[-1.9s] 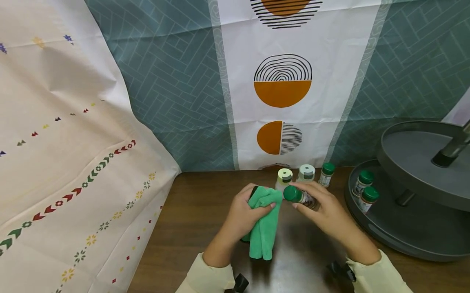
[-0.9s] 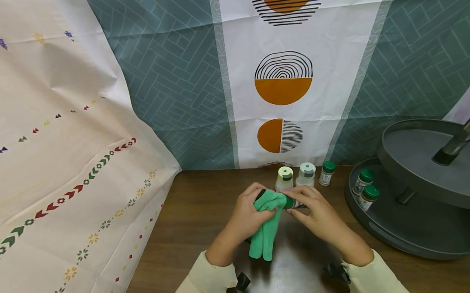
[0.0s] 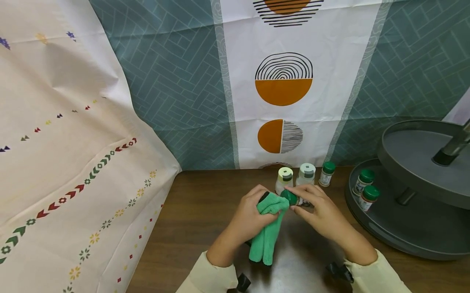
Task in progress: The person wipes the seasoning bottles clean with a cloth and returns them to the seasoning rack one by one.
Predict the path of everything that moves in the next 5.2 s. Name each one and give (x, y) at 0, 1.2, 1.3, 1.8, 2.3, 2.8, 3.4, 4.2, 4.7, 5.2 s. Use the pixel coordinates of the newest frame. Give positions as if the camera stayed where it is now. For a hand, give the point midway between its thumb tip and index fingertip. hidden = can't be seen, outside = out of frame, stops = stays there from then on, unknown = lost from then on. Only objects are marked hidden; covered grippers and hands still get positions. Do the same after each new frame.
green cleaning cloth: (269, 225) (267, 223) (267, 223) (265, 218) (266, 214) (271, 217) (284, 240) (275, 225) (281, 241) (273, 221)
green-capped spice jar: (296, 199) (296, 198) (295, 199) (294, 203) (290, 207) (291, 211) (306, 201) (298, 209) (307, 200) (295, 212)
left hand: (278, 205) (276, 204) (277, 204) (270, 195) (269, 190) (275, 197) (295, 220) (280, 200) (294, 220) (276, 196)
right hand: (288, 198) (287, 198) (287, 199) (283, 202) (285, 198) (288, 196) (306, 185) (295, 191) (305, 185) (290, 193)

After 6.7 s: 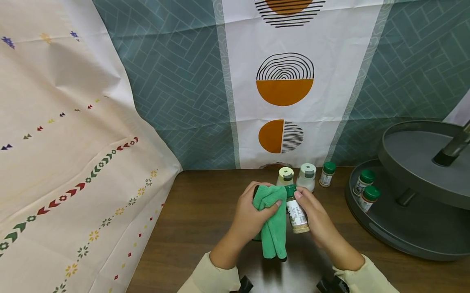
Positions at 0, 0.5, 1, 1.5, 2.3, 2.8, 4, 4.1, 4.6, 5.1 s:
green cleaning cloth: (273, 221) (282, 240) (277, 226) (276, 225) (277, 228) (275, 224) (271, 221) (273, 224) (286, 245) (284, 241)
green-capped spice jar: (296, 210) (304, 202) (297, 209) (298, 210) (298, 207) (297, 211) (295, 211) (296, 210) (301, 199) (312, 193)
left hand: (277, 194) (295, 219) (284, 203) (283, 201) (285, 204) (281, 200) (275, 195) (278, 198) (299, 223) (296, 220)
right hand: (291, 192) (301, 186) (292, 191) (291, 192) (295, 190) (289, 192) (288, 193) (289, 192) (300, 185) (313, 179)

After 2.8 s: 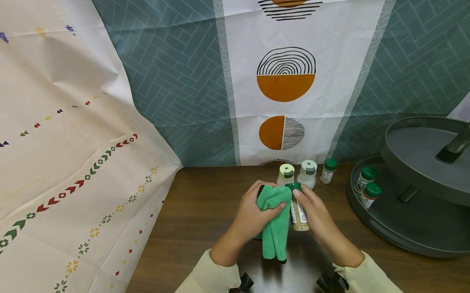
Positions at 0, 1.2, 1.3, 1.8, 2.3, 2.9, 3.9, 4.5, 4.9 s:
green cleaning cloth: (275, 221) (272, 218) (273, 221) (286, 242) (285, 238) (279, 224) (283, 228) (279, 222) (281, 226)
green-capped spice jar: (298, 208) (296, 208) (297, 207) (302, 196) (313, 190) (308, 184) stops
left hand: (281, 197) (276, 193) (279, 195) (300, 220) (297, 217) (285, 199) (291, 206) (284, 197) (288, 203)
right hand: (290, 189) (288, 190) (290, 189) (301, 182) (314, 176) (309, 178) stops

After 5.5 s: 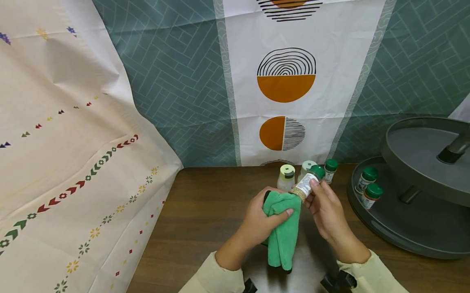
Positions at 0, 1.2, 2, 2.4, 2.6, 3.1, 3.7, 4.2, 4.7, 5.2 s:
green cleaning cloth: (283, 228) (275, 217) (274, 214) (276, 218) (276, 218) (272, 214) (261, 213) (257, 219) stops
green-capped spice jar: (307, 184) (306, 183) (303, 186) (306, 183) (307, 183) (315, 181) (348, 182) (375, 191) (389, 204) (391, 211)
left hand: (287, 203) (276, 191) (271, 187) (276, 192) (276, 192) (269, 186) (259, 190) (255, 201) stops
right hand: (307, 180) (306, 177) (302, 182) (307, 178) (308, 177) (315, 175) (343, 179) (370, 189) (386, 202) (390, 209)

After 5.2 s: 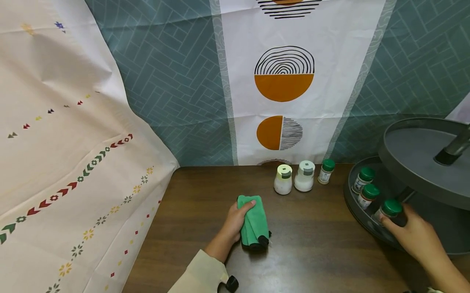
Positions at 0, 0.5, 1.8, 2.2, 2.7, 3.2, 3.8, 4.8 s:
yellow-capped glass shaker: (283, 180) (283, 180) (283, 180) (283, 180) (283, 180) (280, 183) (281, 192) (288, 194)
left hand: (252, 204) (253, 204) (253, 204) (253, 204) (253, 204) (253, 204) (252, 201) (266, 201)
right hand: (387, 210) (395, 199) (311, 191) (297, 182) (288, 175) (280, 178) (277, 186) (278, 194)

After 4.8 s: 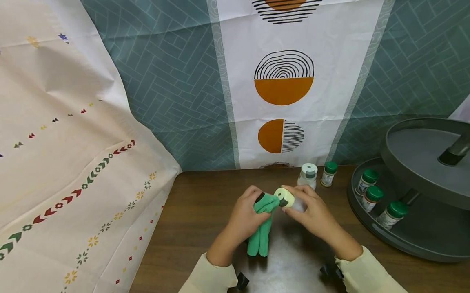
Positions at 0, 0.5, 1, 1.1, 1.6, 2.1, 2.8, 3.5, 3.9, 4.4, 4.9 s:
green cleaning cloth: (262, 223) (266, 224) (261, 220) (261, 220) (265, 225) (259, 220) (264, 225) (267, 215) (269, 216) (283, 226) (279, 229)
yellow-capped glass shaker: (289, 200) (290, 204) (289, 206) (289, 205) (290, 206) (290, 207) (291, 211) (293, 217) (294, 218) (304, 207) (302, 204)
left hand: (269, 205) (273, 204) (267, 199) (267, 200) (273, 206) (266, 200) (272, 205) (269, 194) (269, 196) (287, 212) (286, 210)
right hand: (281, 198) (278, 202) (279, 204) (281, 202) (279, 204) (281, 204) (279, 208) (284, 205) (284, 200) (300, 189) (298, 187)

